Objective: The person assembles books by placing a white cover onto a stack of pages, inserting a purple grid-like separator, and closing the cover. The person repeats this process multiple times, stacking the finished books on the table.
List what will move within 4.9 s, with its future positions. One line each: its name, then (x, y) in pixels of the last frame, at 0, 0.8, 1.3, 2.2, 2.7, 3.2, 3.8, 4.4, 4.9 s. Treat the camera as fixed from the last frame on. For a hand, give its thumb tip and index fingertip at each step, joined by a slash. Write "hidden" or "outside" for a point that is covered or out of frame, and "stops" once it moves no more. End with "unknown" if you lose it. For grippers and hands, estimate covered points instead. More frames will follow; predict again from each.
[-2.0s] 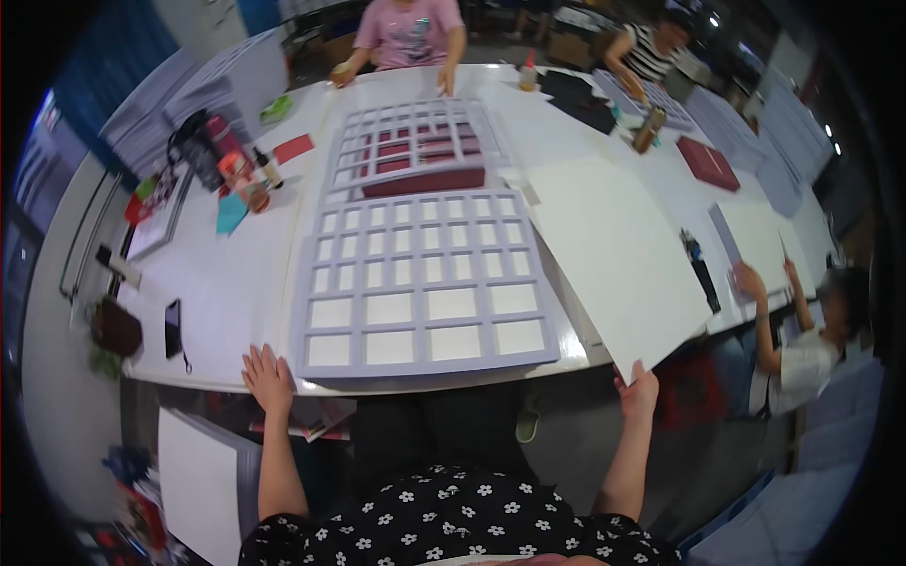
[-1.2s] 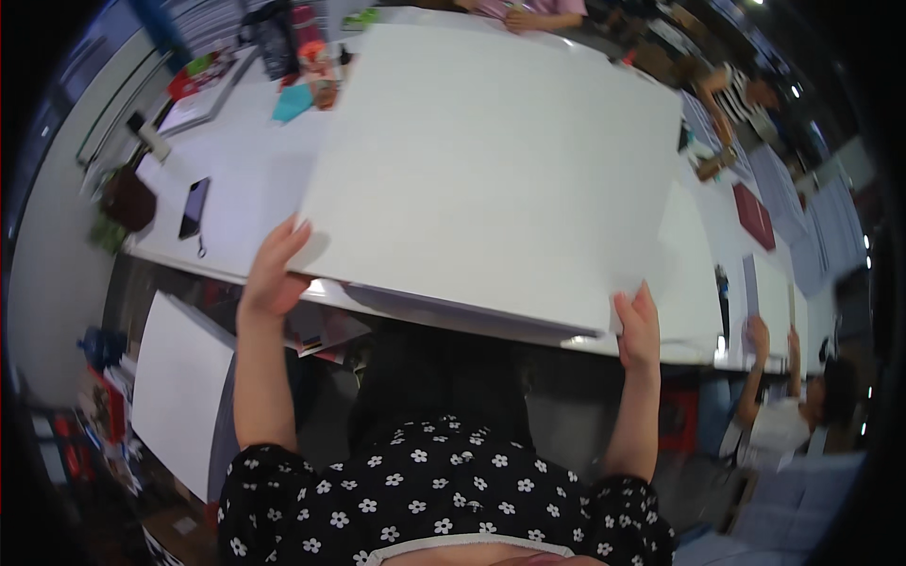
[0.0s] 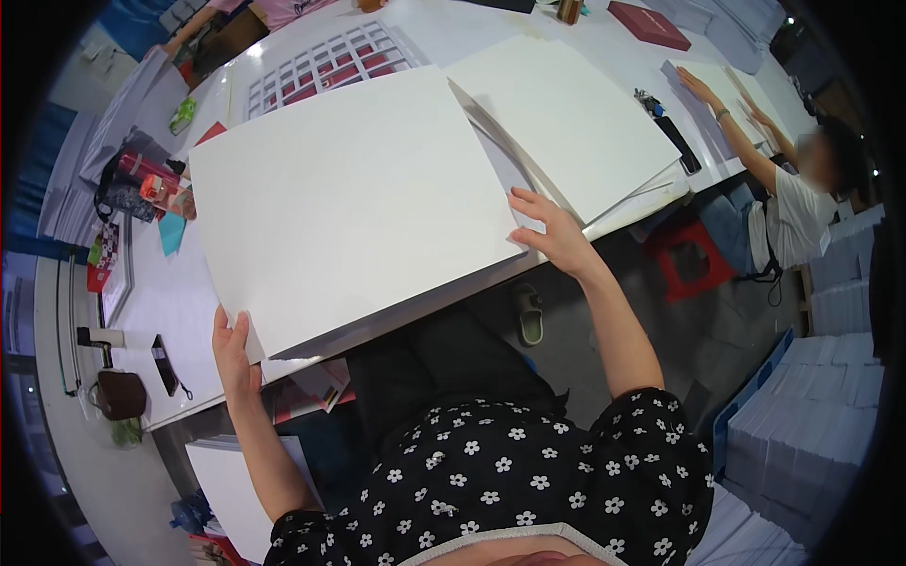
large white cover sheet: (354, 202) (349, 208) (348, 215) (353, 220) (356, 222) (367, 224) (378, 219) (380, 211) (366, 210)
left hand: (244, 312)/(239, 291) (243, 311)/(238, 291) (251, 312)/(247, 292) (263, 311)/(250, 285) (266, 312)/(256, 286) (257, 318)/(251, 297) stops
right hand: (513, 237)/(508, 195) (514, 236)/(510, 198) (469, 305)/(459, 257) (471, 302)/(449, 270) (466, 302)/(448, 271) (482, 281)/(482, 245) (509, 241)/(515, 229) (491, 202)/(498, 189) (431, 112)/(443, 116)

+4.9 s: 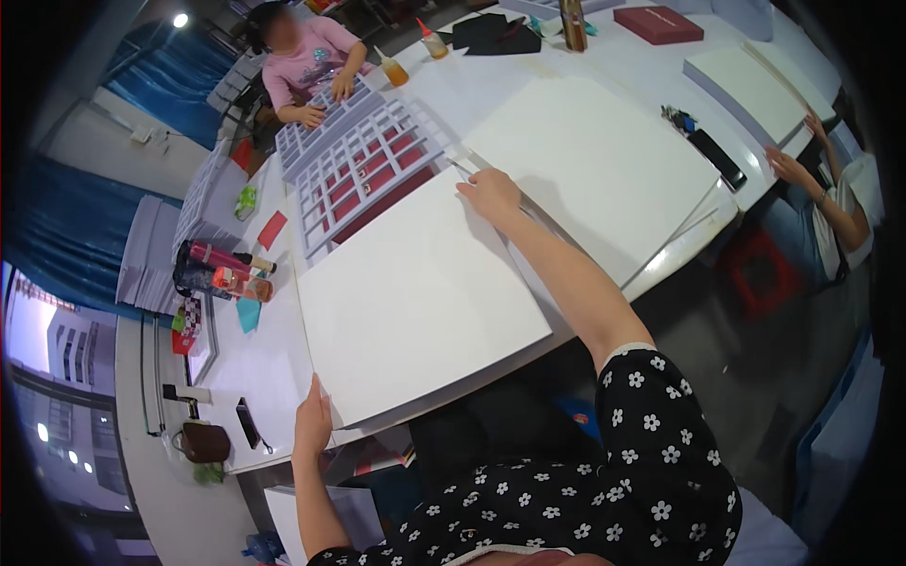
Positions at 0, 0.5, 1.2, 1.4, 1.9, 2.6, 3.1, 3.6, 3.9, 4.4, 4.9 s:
large white cover sheet: (413, 297) (413, 305) (408, 307) (410, 319) (408, 306) (426, 303) (429, 296) (431, 305) (428, 305) (430, 310) (419, 304)
left hand: (325, 400)/(313, 376) (332, 401)/(318, 377) (341, 393)/(334, 371) (339, 393)/(333, 370) (333, 380)/(327, 361) (322, 281)/(320, 280) (318, 284)/(314, 278) (314, 291)/(314, 276) (312, 294)/(311, 278) (318, 313)/(310, 295) (403, 408)/(356, 377)
right hand: (458, 191)/(473, 191) (470, 188)/(468, 172) (358, 276)/(351, 248) (325, 291)/(318, 268) (386, 283)/(368, 249) (481, 193)/(476, 168) (480, 196)/(474, 169) (476, 204)/(466, 178) (464, 204)/(461, 180) (488, 231)/(478, 197) (544, 367)/(538, 301)

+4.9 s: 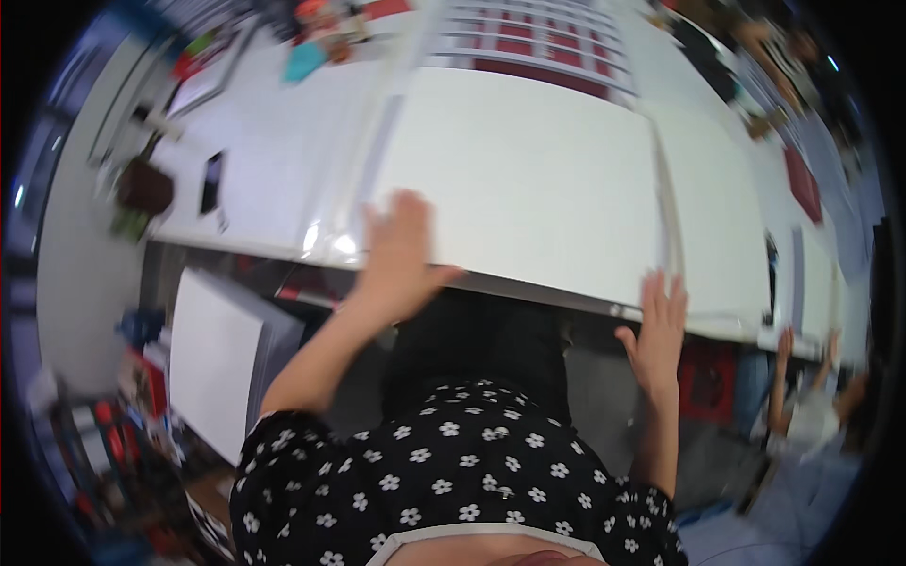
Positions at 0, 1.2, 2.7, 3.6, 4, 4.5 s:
purple foam grid separator: (535, 31) (534, 33) (527, 162) stops
left hand: (456, 268)/(430, 202) (363, 200)/(339, 178) (359, 192)/(343, 178) (370, 245)/(358, 218) (364, 248)/(352, 225) (330, 234)/(316, 207)
right hand: (614, 329)/(652, 279) (570, 87)/(575, 41) (536, 282)/(500, 206) (628, 325)/(659, 289) (620, 332)/(651, 295) (674, 300)/(701, 300)

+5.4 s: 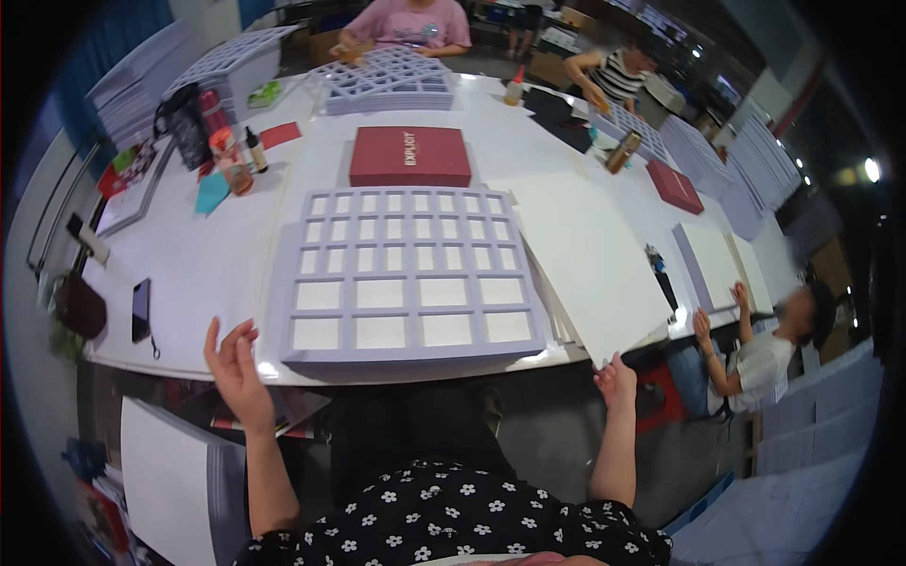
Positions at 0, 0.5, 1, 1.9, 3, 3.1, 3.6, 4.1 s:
large white cover sheet: (592, 262) (588, 234) (421, 244) (432, 261) (412, 274) (415, 271) (402, 284) (393, 282)
left hand: (242, 341)/(221, 316) (271, 322)/(288, 304) (278, 315)/(276, 288) (286, 301)/(279, 273) (296, 307)/(287, 278) (297, 308)/(286, 277) (295, 307)/(288, 280) (296, 308)/(292, 282)
right hand: (616, 355)/(612, 356) (605, 311)/(604, 307) (558, 322)/(559, 297) (536, 336)/(540, 309) (498, 386)/(502, 348) (500, 385)/(502, 348) (502, 378)/(507, 346) (501, 374)/(508, 345)

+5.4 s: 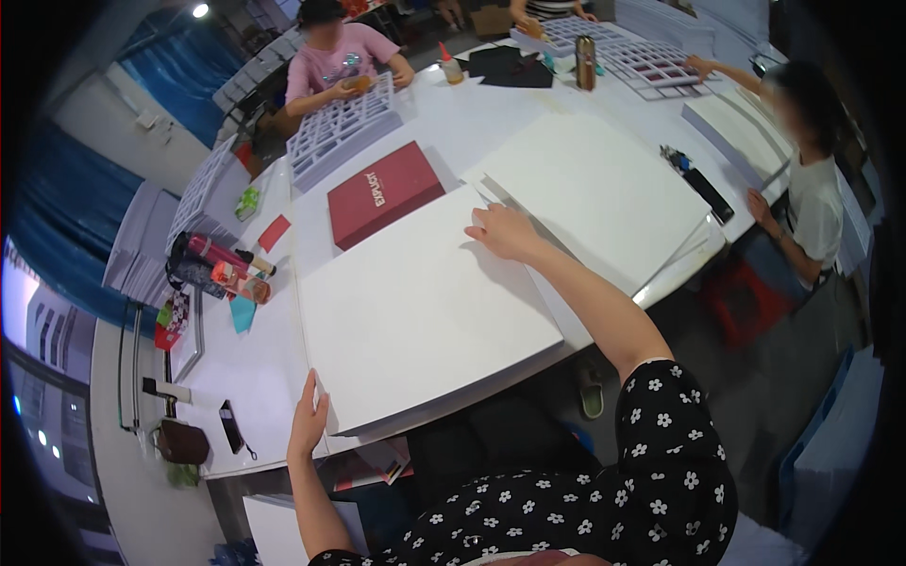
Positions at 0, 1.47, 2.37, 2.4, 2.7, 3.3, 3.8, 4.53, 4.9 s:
left hand: (325, 397)/(314, 373) (335, 300)/(318, 290) (317, 384)/(303, 375) stops
right hand: (467, 230)/(480, 222) (481, 207)/(484, 188) (548, 269)/(545, 261) stops

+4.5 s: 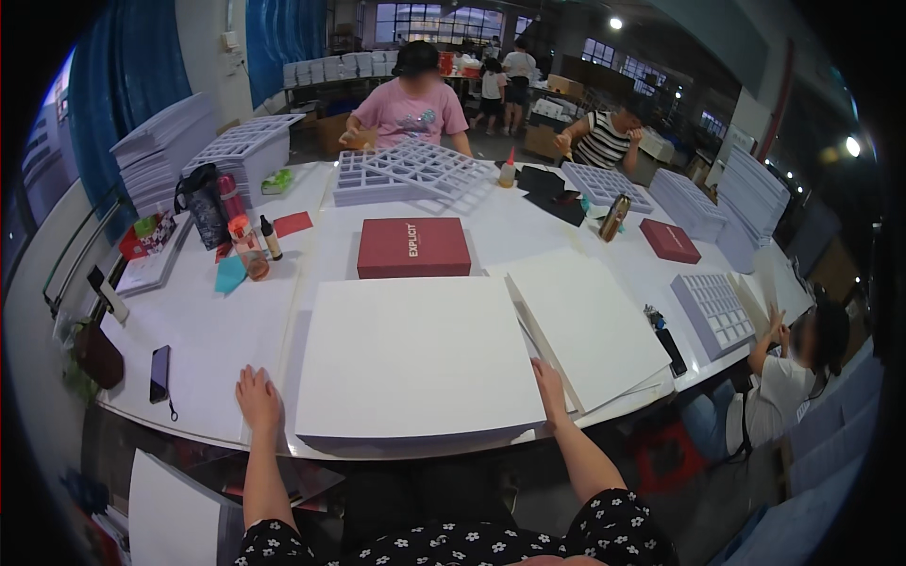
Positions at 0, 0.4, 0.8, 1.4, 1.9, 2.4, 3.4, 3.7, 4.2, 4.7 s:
purple foam grid separator: (428, 170) (428, 170) (428, 170) (428, 170) (428, 170) (375, 237) (288, 295) (290, 380) (377, 372) (445, 357)
right hand: (530, 374)/(529, 363) (530, 374)/(530, 363) (530, 372)/(529, 362) (529, 371)/(529, 360) (541, 275)/(543, 267) (440, 276)/(425, 242) (455, 351)/(412, 288) (441, 428)/(398, 374) (517, 390)/(531, 346) (545, 428)/(546, 405)

